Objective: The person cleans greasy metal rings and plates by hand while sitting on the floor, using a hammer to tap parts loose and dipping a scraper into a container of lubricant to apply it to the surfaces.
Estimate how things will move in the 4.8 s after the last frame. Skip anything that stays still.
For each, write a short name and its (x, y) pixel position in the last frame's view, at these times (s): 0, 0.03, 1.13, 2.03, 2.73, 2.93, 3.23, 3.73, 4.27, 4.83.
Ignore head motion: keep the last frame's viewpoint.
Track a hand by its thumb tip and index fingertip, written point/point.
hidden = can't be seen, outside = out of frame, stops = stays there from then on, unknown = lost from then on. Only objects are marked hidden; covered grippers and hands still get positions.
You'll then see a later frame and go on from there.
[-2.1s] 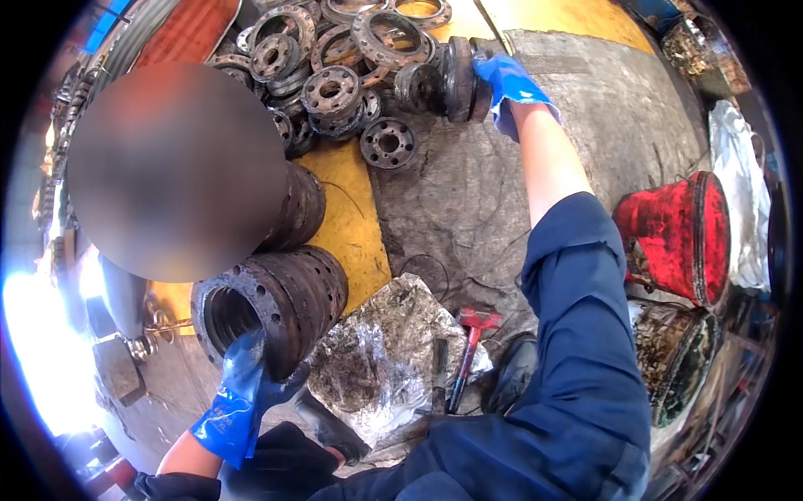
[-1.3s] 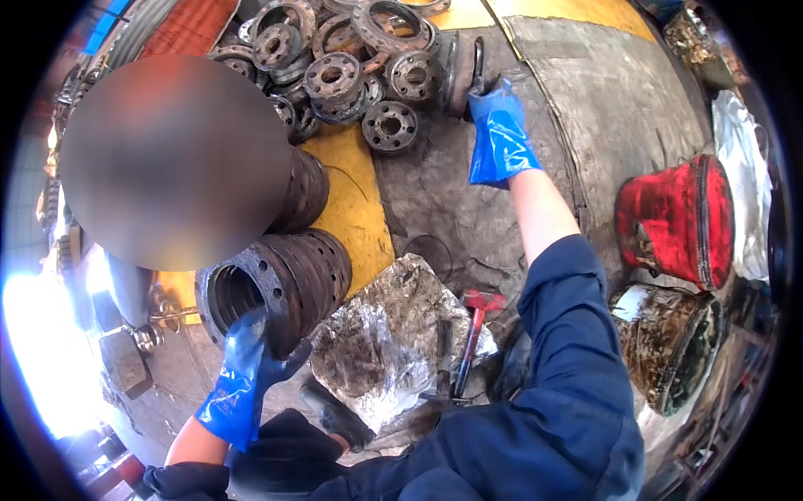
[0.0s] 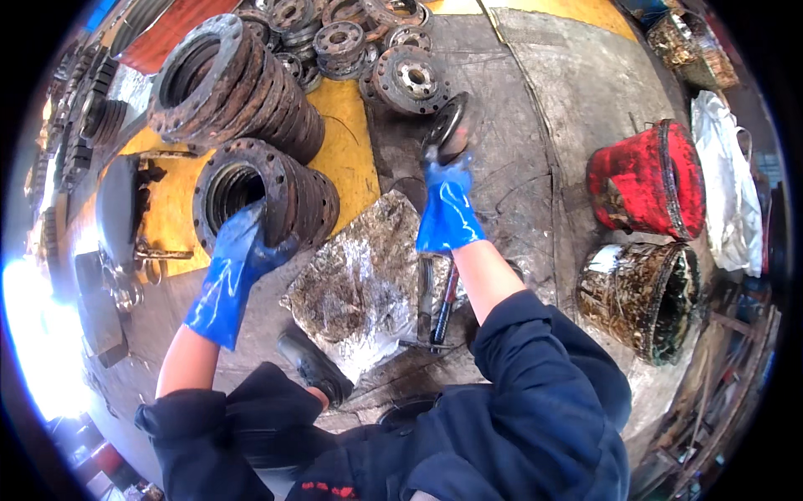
dark greasy flange ring with bolt holes: (447, 127) (443, 137) (392, 241) (369, 290) (365, 306) (359, 308) (358, 303) (359, 300) (359, 296) (351, 299)
red-headed hammer: (449, 288) (449, 288) (449, 288) (449, 288) (449, 288) (457, 268) (459, 265) (461, 266) (424, 313) (406, 306)
left hand: (296, 237)/(288, 206) (296, 237)/(288, 205) (299, 234)/(287, 196) (352, 321)/(331, 298) (368, 298)/(351, 282) (356, 300)/(346, 287) (354, 294)/(348, 282) (351, 285)/(351, 272) (336, 277)/(344, 265) (319, 286)/(329, 275)
right hand: (427, 154)/(467, 153) (422, 165)/(460, 160) (378, 234)/(396, 210) (355, 328)/(374, 311) (448, 295)/(458, 291) (441, 292)/(453, 290) (446, 285)/(451, 284) (449, 275)/(442, 278) (406, 320)/(407, 328) (394, 321)/(401, 328)

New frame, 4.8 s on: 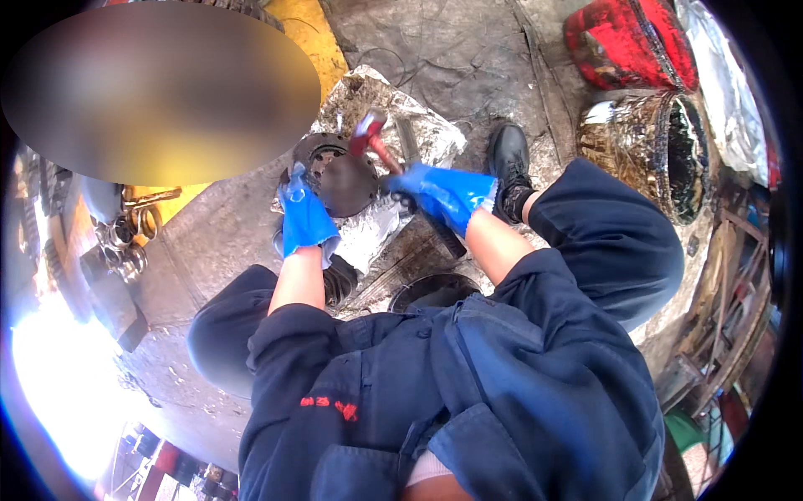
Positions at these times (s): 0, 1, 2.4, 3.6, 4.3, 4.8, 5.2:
dark greasy flange ring with bolt holes: (334, 174) (339, 168) (358, 144) (358, 129) (351, 153) (354, 158) (296, 181)
red-headed hammer: (390, 163) (442, 120) (431, 128) stops
left hand: (297, 166)/(308, 157) (300, 157)/(319, 149) (336, 190)/(332, 175) unknown
right hand: (381, 184)/(390, 192) (422, 126)/(431, 130) (357, 153)/(375, 135) (343, 152)/(363, 136) (345, 174)/(371, 151) (358, 143)/(363, 137) (314, 132)/(315, 136)

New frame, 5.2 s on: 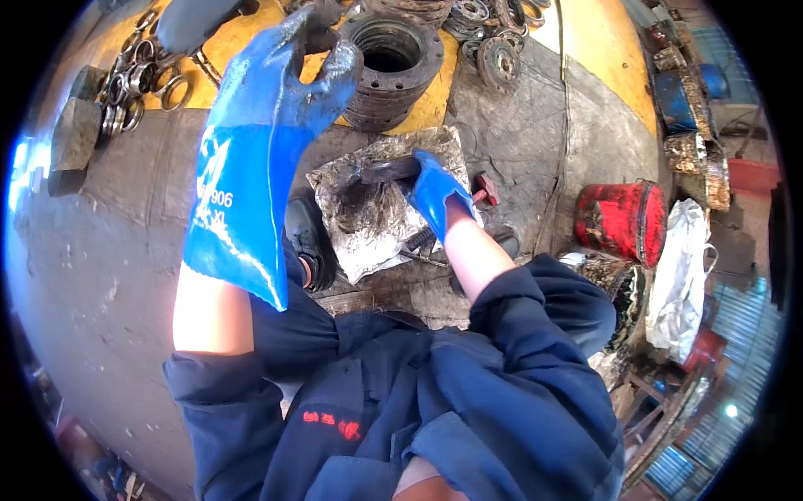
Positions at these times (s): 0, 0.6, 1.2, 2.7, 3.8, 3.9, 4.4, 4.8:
dark greasy flange ring with bolt holes: (389, 170) (423, 150) stops
red-headed hammer: (472, 200) (472, 200) (472, 200) (472, 200) (474, 205) (490, 208) (561, 182) (509, 204)
thin metal punch: (424, 259) (424, 259) hidden (437, 189) (410, 138) (431, 137) (439, 130) (420, 132)
left hand: (349, 52)/(340, 16) (426, 82)/(420, 55) (412, 118)/(409, 92) (403, 194)/(413, 178) (389, 157)/(376, 147) (403, 154)/(399, 141) (411, 141)/(407, 131) (396, 145)/(400, 134)
right hand: (417, 150)/(413, 152) (483, 163)/(475, 168) (432, 279)/(437, 267) (452, 205)/(453, 188) (462, 199)/(458, 200) (473, 200)/(465, 202) (522, 190)/(515, 183) (480, 212)/(479, 211)

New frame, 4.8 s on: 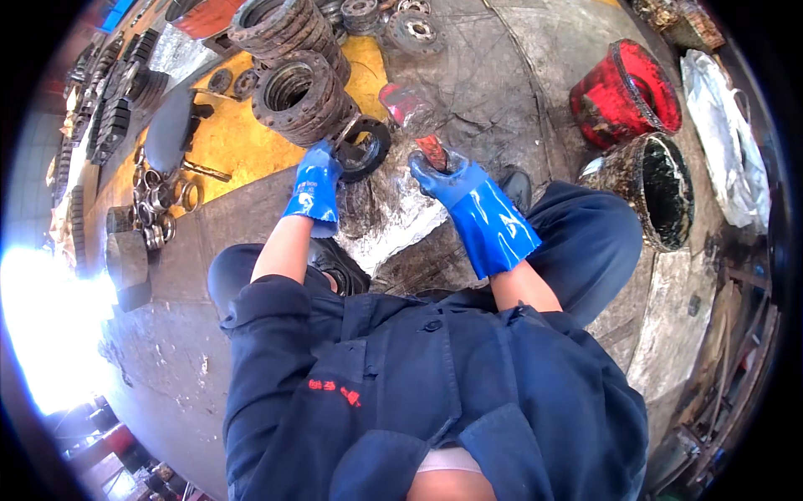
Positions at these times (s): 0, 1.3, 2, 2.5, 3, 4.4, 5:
dark greasy flange ring with bolt holes: (359, 149) (359, 149) (359, 149) (359, 149) (359, 149) (341, 175) (338, 206)
red-headed hammer: (428, 142) (392, 169) (411, 176) (444, 161) (448, 169) stops
thin metal punch: (344, 133) (362, 165) (373, 146) (374, 181) (383, 193) (409, 176) (410, 200)
left hand: (338, 153)/(338, 144) (362, 179)/(363, 172) (374, 174)/(376, 161) (355, 194)/(357, 187) (371, 193)/(368, 189) (328, 173)/(327, 170) (314, 205)/(326, 202)
right hand: (410, 164)/(416, 164) (385, 193)/(394, 199) (405, 192)/(412, 201) (439, 176)/(450, 175) (393, 208)/(392, 183) (413, 191)/(417, 192) (415, 176)/(412, 188)

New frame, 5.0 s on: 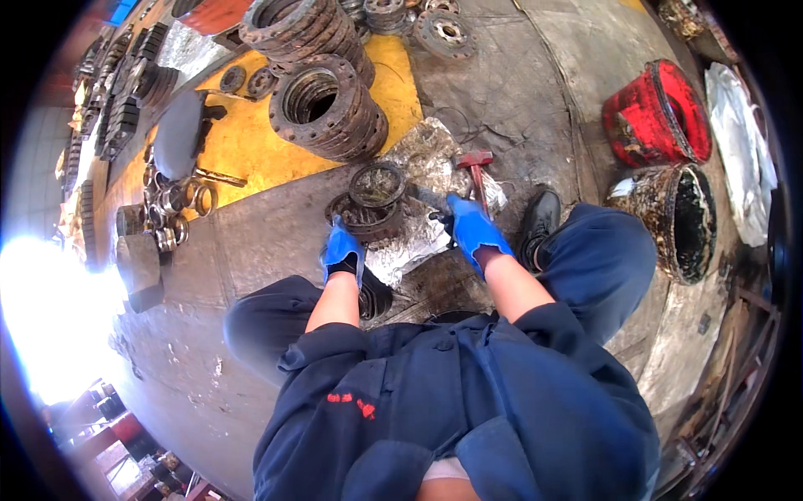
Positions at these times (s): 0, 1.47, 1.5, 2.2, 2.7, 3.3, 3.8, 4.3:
dark greasy flange ring with bolt holes: (364, 215) (388, 209) (386, 210) (383, 209) (382, 209) (387, 207) (393, 209) (399, 205)
flat metal scraper: (429, 198) (400, 201) (397, 201) (421, 192) (432, 220) (440, 247) (427, 217) (736, 193)
thin metal punch: (442, 219) (443, 238) (442, 238) hidden hidden (460, 266) (464, 257) (731, 270)
thin greasy metal ring: (376, 184) (380, 156) stops
left hand: (339, 216)/(351, 212) (367, 185)/(362, 185) (368, 185)/(363, 185) (361, 185)/(360, 186) (365, 186)/(363, 184) (372, 187)/(368, 186) (371, 181)/(381, 187) (378, 185)/(391, 189)
right hand: (449, 195)/(444, 207) (438, 217)/(426, 208) (438, 216)/(425, 207) (446, 194)/(439, 188) (450, 221)/(455, 228) (447, 236)/(442, 240) (460, 218)/(460, 227) (749, 231)/(744, 220)

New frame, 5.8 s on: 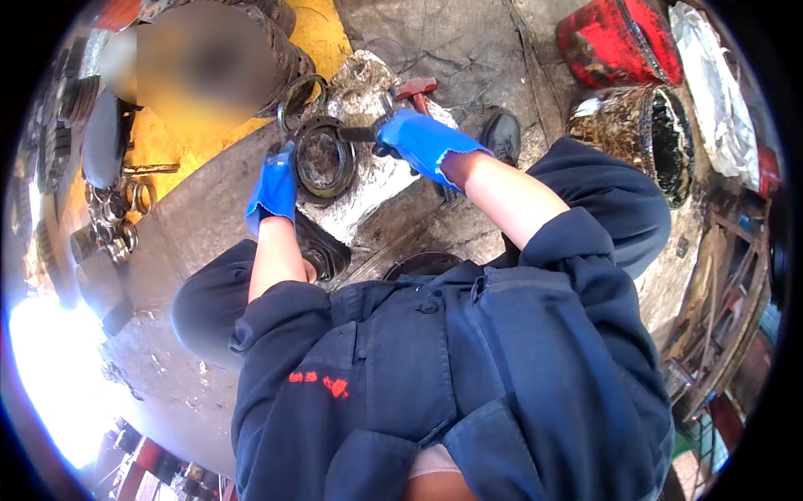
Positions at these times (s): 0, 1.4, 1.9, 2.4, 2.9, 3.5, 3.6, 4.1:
flat metal scraper: (360, 134) (357, 133) (335, 166) (358, 179) (383, 153) (360, 188) (355, 184) (455, 51)
thin metal punch: (386, 108) (390, 109) (398, 156) (405, 200) (440, 182) (398, 220) (395, 219) (509, 131)
left hand: (290, 143)/(295, 142) (292, 139)/(299, 139) (288, 141)/(294, 143) (293, 136)/(300, 138) (295, 133)/(297, 133) (299, 133)/(297, 132) (303, 130)/(302, 129) (289, 134)/(302, 139)
right hand: (377, 149)/(385, 145) (376, 141)/(370, 137) (362, 167)/(353, 163) (384, 175)/(383, 185) (407, 148)/(408, 157) (381, 178)/(376, 189) (380, 174)/(372, 183) (524, 61)/(509, 74)

